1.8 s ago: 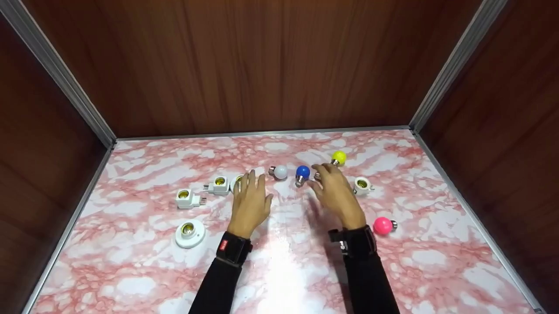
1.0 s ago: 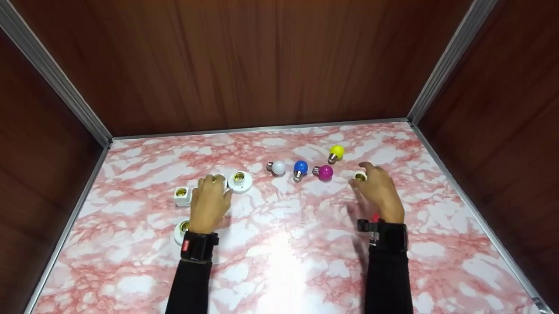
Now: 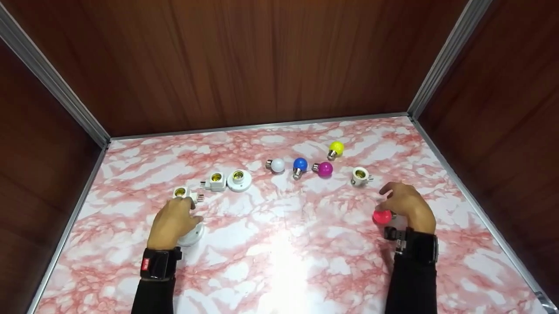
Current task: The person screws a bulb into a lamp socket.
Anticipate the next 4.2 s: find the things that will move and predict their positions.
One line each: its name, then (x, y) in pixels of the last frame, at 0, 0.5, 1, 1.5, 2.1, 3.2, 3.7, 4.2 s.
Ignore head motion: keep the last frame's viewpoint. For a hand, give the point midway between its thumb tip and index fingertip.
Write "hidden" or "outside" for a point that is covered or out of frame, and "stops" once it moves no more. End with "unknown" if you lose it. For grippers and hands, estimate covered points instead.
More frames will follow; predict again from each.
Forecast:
pink light bulb: (382, 217) (381, 216) (379, 216) (379, 214) (367, 186) (326, 158) (315, 156) (296, 162)
round white lamp socket: (194, 234) (195, 230) (194, 229) (200, 225) (226, 203) (263, 175) (269, 176) (274, 178)
left hand: (203, 210) (202, 228) (198, 230) (206, 227) (233, 198) (269, 173) (277, 176) (282, 177)
right hand: (382, 199) (381, 205) (380, 208) (378, 205) (368, 178) (333, 149) (325, 149) (306, 155)

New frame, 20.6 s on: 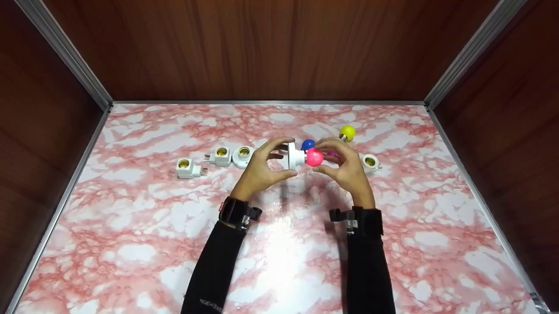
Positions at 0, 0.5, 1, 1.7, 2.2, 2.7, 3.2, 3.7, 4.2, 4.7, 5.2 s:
pink light bulb: (314, 157) (314, 157) (314, 158) (313, 158) (315, 155) (318, 153) (332, 158) (344, 170) (346, 180) stops
round white lamp socket: (295, 156) (295, 157) (296, 157) (296, 158) (296, 155) (298, 156) (315, 165) (335, 180) (341, 191) stops
left hand: (299, 154) (299, 154) (299, 155) (300, 155) (299, 153) (303, 152) (319, 163) (335, 175) (338, 185) stops
right hand: (319, 155) (319, 156) (319, 155) (318, 153) (321, 152) (329, 150) (341, 154) (352, 167) (353, 174) stops

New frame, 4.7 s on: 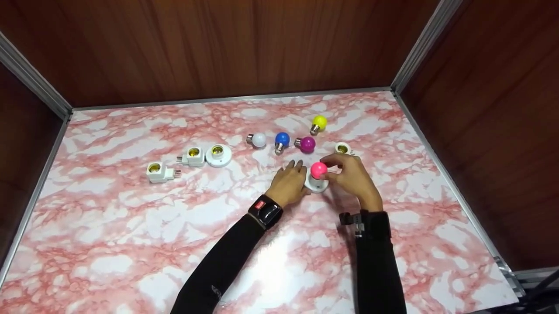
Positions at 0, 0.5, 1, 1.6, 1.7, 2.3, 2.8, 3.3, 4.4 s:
purple light bulb: (307, 145) (307, 145) (307, 145) (307, 145) (307, 145) (307, 145) (306, 144) (308, 146) (327, 128)
left hand: (312, 177) (311, 176) (311, 176) (306, 177) (301, 173) (233, 144) (179, 151) (166, 166) (162, 167)
right hand: (325, 165) (325, 166) (325, 165) (337, 136) (333, 133) (318, 133) (309, 138) (308, 144) (329, 126)

